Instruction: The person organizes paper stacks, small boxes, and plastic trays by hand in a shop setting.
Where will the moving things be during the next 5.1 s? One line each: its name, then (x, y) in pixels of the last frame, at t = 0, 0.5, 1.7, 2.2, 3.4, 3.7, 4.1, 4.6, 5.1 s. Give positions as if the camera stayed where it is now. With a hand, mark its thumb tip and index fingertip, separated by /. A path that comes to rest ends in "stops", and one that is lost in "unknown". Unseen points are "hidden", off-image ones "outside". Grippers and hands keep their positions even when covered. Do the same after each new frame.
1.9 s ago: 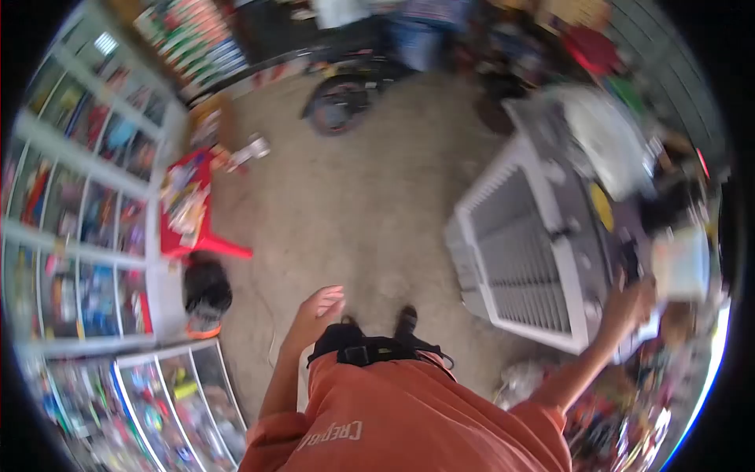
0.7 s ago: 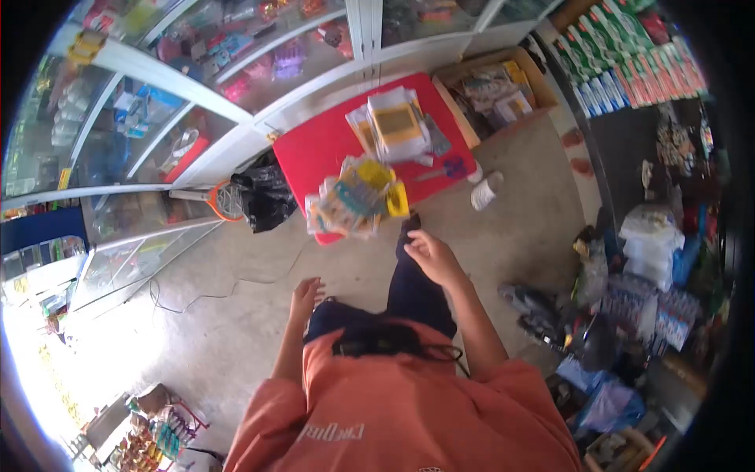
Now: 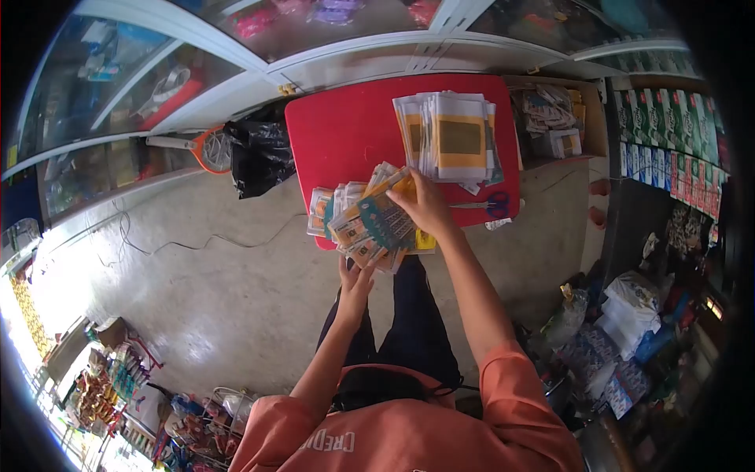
stack of orange and teal printed joss paper packets: (370, 219) (367, 226) (380, 229) (378, 229) (373, 227) (366, 230) (346, 236) stops
left hand: (368, 263)/(347, 253) (360, 253)/(353, 247) (354, 289)/(361, 286) (371, 264)/(392, 253) (355, 239)/(373, 221) (350, 248)/(369, 230) (322, 246)/(339, 229) (336, 254)/(361, 236) (331, 255)/(361, 237)
right hand: (391, 194)/(415, 167) (390, 196)/(409, 184) (421, 233)/(446, 210) (382, 177)/(388, 171) (373, 180)/(387, 185) (366, 190)/(380, 192) (343, 192)/(354, 193) (351, 179)/(356, 193) (347, 172)/(345, 176)

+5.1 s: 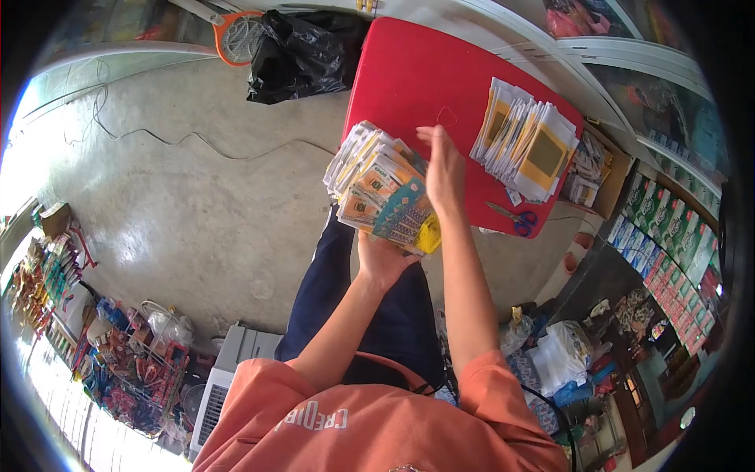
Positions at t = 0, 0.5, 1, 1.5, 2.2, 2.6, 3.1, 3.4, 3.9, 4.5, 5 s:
stack of orange and teal printed joss paper packets: (382, 191) (390, 192) (388, 191) (386, 190) (380, 191) (379, 190) (377, 188) (376, 187) (377, 187) (371, 192) (365, 196)
left hand: (366, 214)/(406, 206) (369, 214)/(400, 211) (338, 222)/(359, 224) (337, 132)/(350, 139) (340, 138)/(358, 148) (344, 137)/(362, 151) (300, 150)/(319, 153) (313, 208)/(333, 209) (367, 197)/(384, 183) (358, 191)/(379, 183) (356, 198)/(375, 193)
right hand: (447, 132)/(428, 132) (478, 220)/(464, 213) (469, 215)/(446, 205) (470, 209)/(443, 196) (467, 199)/(441, 186) (463, 196)/(434, 184) (480, 191)/(469, 182) (458, 147)/(448, 148) (412, 134)/(414, 146) (410, 144)/(412, 152) (415, 159)/(414, 167)

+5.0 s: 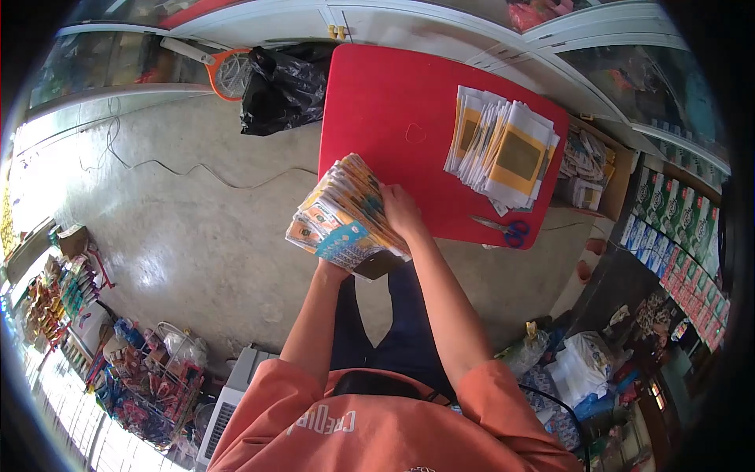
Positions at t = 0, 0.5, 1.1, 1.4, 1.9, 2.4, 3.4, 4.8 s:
stack of orange and teal printed joss paper packets: (347, 222) (343, 236) (364, 237) (355, 249) (335, 275) (382, 339) (419, 399) (408, 431)
left hand: (334, 225)/(353, 219) (330, 231)/(346, 231) (376, 204)/(388, 219) (376, 217)/(395, 236) (365, 264)/(379, 277) (420, 332)/(415, 337) (462, 411)/(448, 397) (421, 449)/(438, 422)
right hand: (383, 183)/(388, 190) (392, 226)/(378, 224) (410, 275)/(401, 262) (395, 278)/(383, 262) (368, 296)/(360, 280) (404, 378)/(401, 355) (415, 436)/(426, 413) (408, 460)/(413, 442)

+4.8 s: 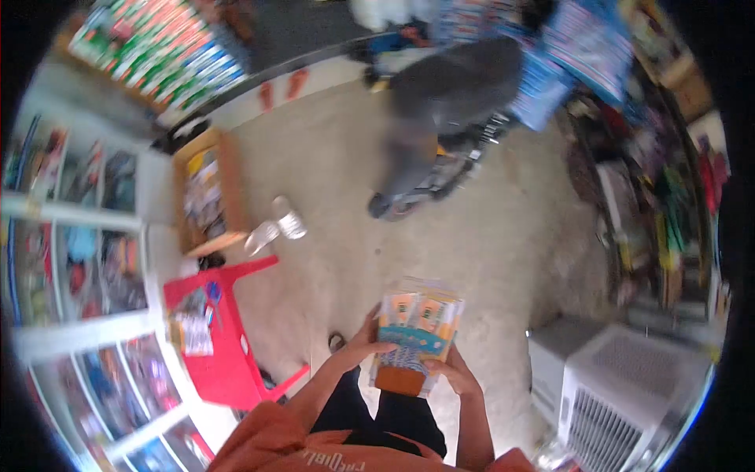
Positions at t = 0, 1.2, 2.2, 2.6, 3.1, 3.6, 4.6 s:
stack of orange and teal printed joss paper packets: (415, 339) (245, 303) (173, 187) (185, 174) (181, 207) (187, 226) (189, 225)
left hand: (395, 348)/(380, 307) (232, 318)/(233, 301) (163, 196)/(176, 203) (182, 179)/(194, 184) (184, 213)/(198, 214) (189, 235)/(202, 230) (197, 228)/(207, 228)
right hand: (424, 363)/(434, 329) (251, 311)/(266, 273) (169, 176)/(184, 173) (175, 159)/(190, 163) (165, 191)/(177, 191) (171, 213)/(186, 212) (173, 214)/(180, 210)

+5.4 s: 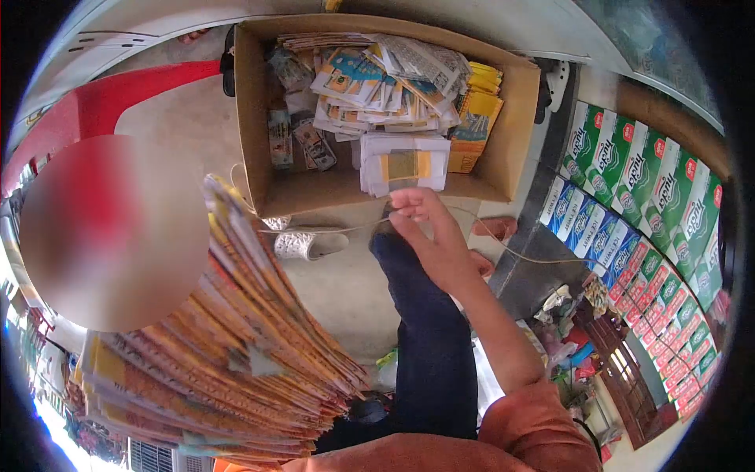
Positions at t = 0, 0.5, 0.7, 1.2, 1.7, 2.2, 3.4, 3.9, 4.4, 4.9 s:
stack of orange and teal printed joss paper packets: (224, 354) (397, 234) (456, 193) (495, 140) (478, 148) (484, 142) stops
left hand: (252, 273)/(269, 241) (361, 231)/(375, 210) (441, 196)/(445, 188) (507, 140)/(488, 115) (488, 145)/(468, 120) (500, 149)/(472, 122) (232, 335)/(242, 324) (172, 380)/(179, 368) (160, 395)/(161, 382) (88, 395)/(88, 382)
right hand: (395, 224)/(397, 202) (500, 252)/(479, 210) (544, 187)/(517, 171) (535, 122)/(512, 119) (514, 132)/(493, 127) (515, 134)/(497, 129) (264, 329)/(264, 316) (204, 391)/(204, 380) (226, 437)/(224, 427) (198, 418)/(196, 411)

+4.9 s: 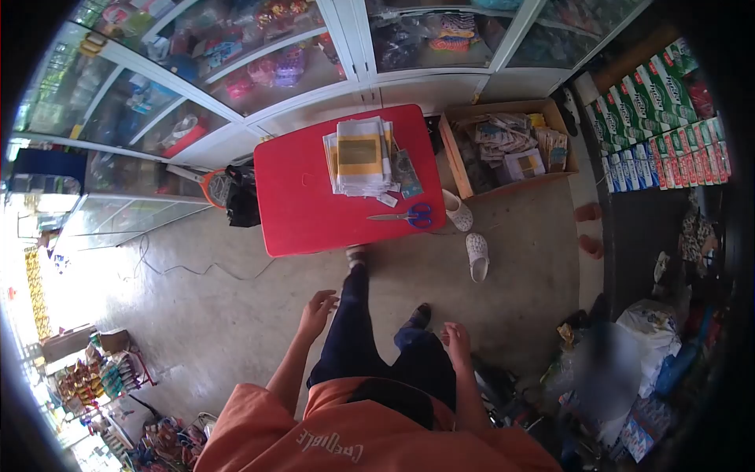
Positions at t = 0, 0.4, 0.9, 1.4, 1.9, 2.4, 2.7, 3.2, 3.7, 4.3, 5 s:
stack of white joss paper with gold squares: (359, 157) (359, 157) (358, 156) (369, 155) (373, 151) (370, 154) (372, 151) (388, 140) (415, 147) (364, 150) (389, 185)
left hand: (332, 299)/(334, 292) (314, 201)/(317, 203) (334, 153)/(337, 163) (336, 146)/(346, 158) (349, 139)/(355, 152) (338, 138)/(357, 151) (348, 142)/(360, 156) (358, 163)/(365, 154) (351, 195)/(374, 175) (304, 147)/(339, 153) (345, 146)/(370, 167)
right hand: (450, 325)/(446, 324) (383, 195)/(394, 193) (376, 143)/(386, 149) (400, 148)/(407, 148) (406, 136)/(406, 144) (400, 139)/(403, 145) (398, 135)/(401, 139) (402, 128)/(410, 125) (425, 128)/(426, 131) (385, 140)/(422, 137) (420, 189)/(427, 185)

